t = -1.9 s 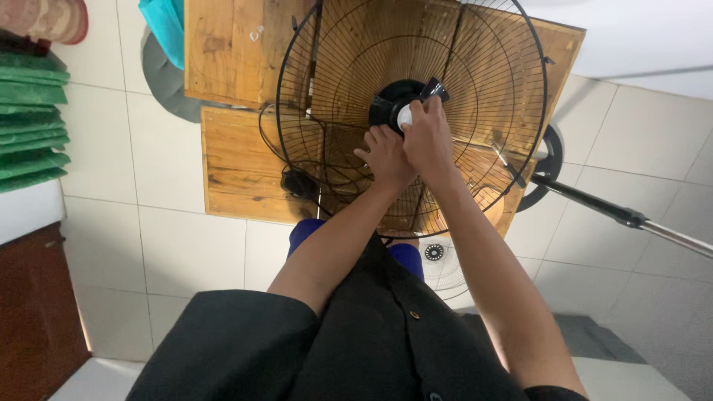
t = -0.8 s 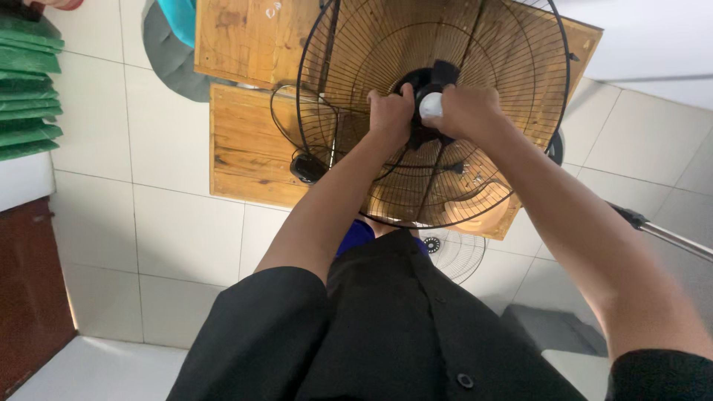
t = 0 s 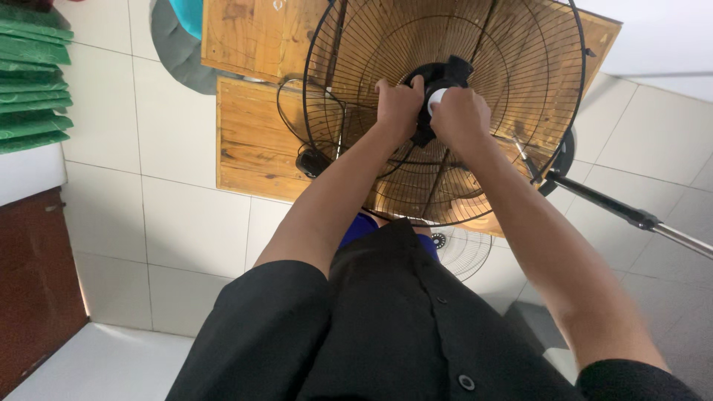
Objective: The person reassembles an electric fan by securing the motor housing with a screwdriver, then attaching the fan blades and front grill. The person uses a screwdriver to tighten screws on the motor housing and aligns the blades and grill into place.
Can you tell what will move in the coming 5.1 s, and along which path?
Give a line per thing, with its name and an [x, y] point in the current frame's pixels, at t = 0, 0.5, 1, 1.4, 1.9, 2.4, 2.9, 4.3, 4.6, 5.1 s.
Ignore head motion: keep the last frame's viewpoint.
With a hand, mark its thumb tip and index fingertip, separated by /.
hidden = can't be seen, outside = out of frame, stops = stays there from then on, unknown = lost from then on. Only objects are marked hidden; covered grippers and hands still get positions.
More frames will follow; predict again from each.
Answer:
black wire fan grill with motor: [443, 91] [443, 93] [446, 88] [446, 91] [444, 92] [445, 89] [436, 100] [436, 89] [428, 85] [426, 84]
black blade hub with white cap: [440, 101] [441, 102] [441, 99] [441, 101] [439, 102] [439, 96] [428, 103] [432, 90] [423, 85] [422, 84]
left hand: [408, 117]/[410, 82] [407, 120]/[412, 78] [409, 118]/[411, 80] [407, 115]/[411, 81] [404, 113]/[410, 80] [403, 106]/[410, 80] [403, 124]/[376, 86] [398, 119]/[390, 105] [393, 123]/[385, 112] [392, 123]/[384, 108]
right hand: [434, 107]/[450, 104] [435, 99]/[453, 111] [433, 96]/[453, 105] [431, 118]/[448, 113] [435, 115]/[447, 109] [436, 114]/[438, 110] [415, 107]/[431, 106] [421, 104]/[428, 108] [419, 113]/[428, 104] [426, 115]/[431, 114]

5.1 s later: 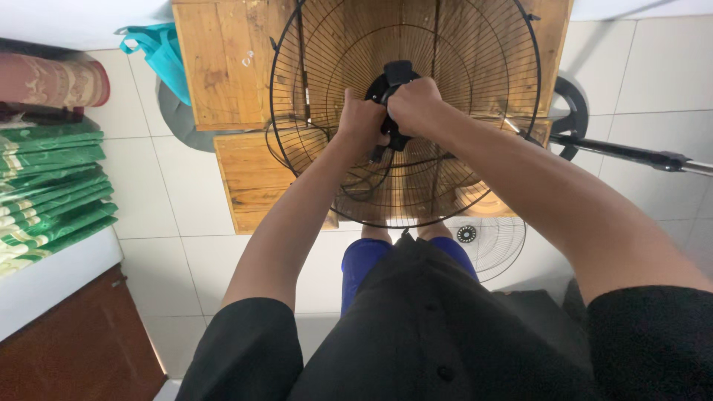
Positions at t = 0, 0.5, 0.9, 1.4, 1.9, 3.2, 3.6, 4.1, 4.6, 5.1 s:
black wire fan grill with motor: [403, 98] [409, 95] [401, 94] [421, 94] [448, 96] [420, 101] [395, 91] [394, 91] [402, 82] [408, 74]
black blade hub with white cap: [398, 100] [405, 102] [394, 106] [417, 106] [436, 109] [421, 104] [394, 92] [391, 102] [397, 94] [401, 90]
copper fan blade: [516, 180] [516, 180] [516, 180] [511, 181] [511, 183] [612, 132] [472, 65] [452, 33] [457, 13] [457, 0]
left hand: [382, 142]/[371, 130] [402, 127]/[385, 85] [396, 117]/[378, 101] [405, 127]/[409, 86] [452, 156]/[458, 119] [411, 123]/[397, 89] [412, 100]/[402, 77] [401, 71]/[396, 79] [399, 65]/[390, 72] [397, 63]/[393, 75]
right hand: [410, 126]/[415, 124] [454, 140]/[465, 125] [501, 199]/[512, 208] [482, 197]/[502, 206] [491, 199]/[499, 203] [591, 122]/[590, 99] [454, 46]/[433, 34] [449, 19]/[445, 2] [428, 70]/[422, 69] [426, 63]/[420, 63]

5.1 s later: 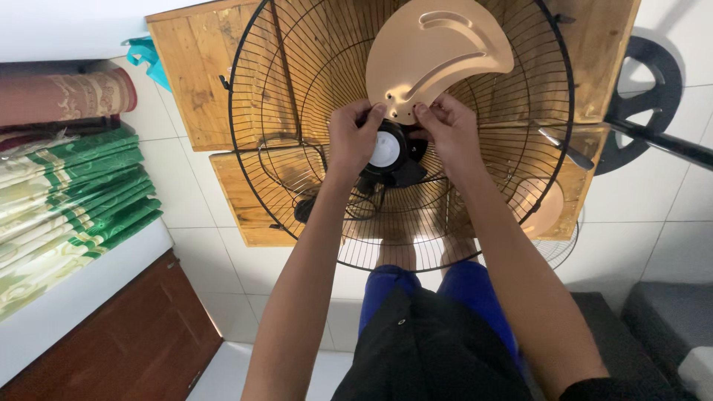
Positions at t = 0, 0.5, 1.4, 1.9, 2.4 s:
black blade hub with white cap: [383, 147] [386, 148] [386, 149] [388, 158] [395, 159]
right hand: [420, 104]/[414, 100] [421, 105]/[415, 97] [460, 130]/[453, 121] [536, 193]/[543, 183] [509, 172]/[517, 170]

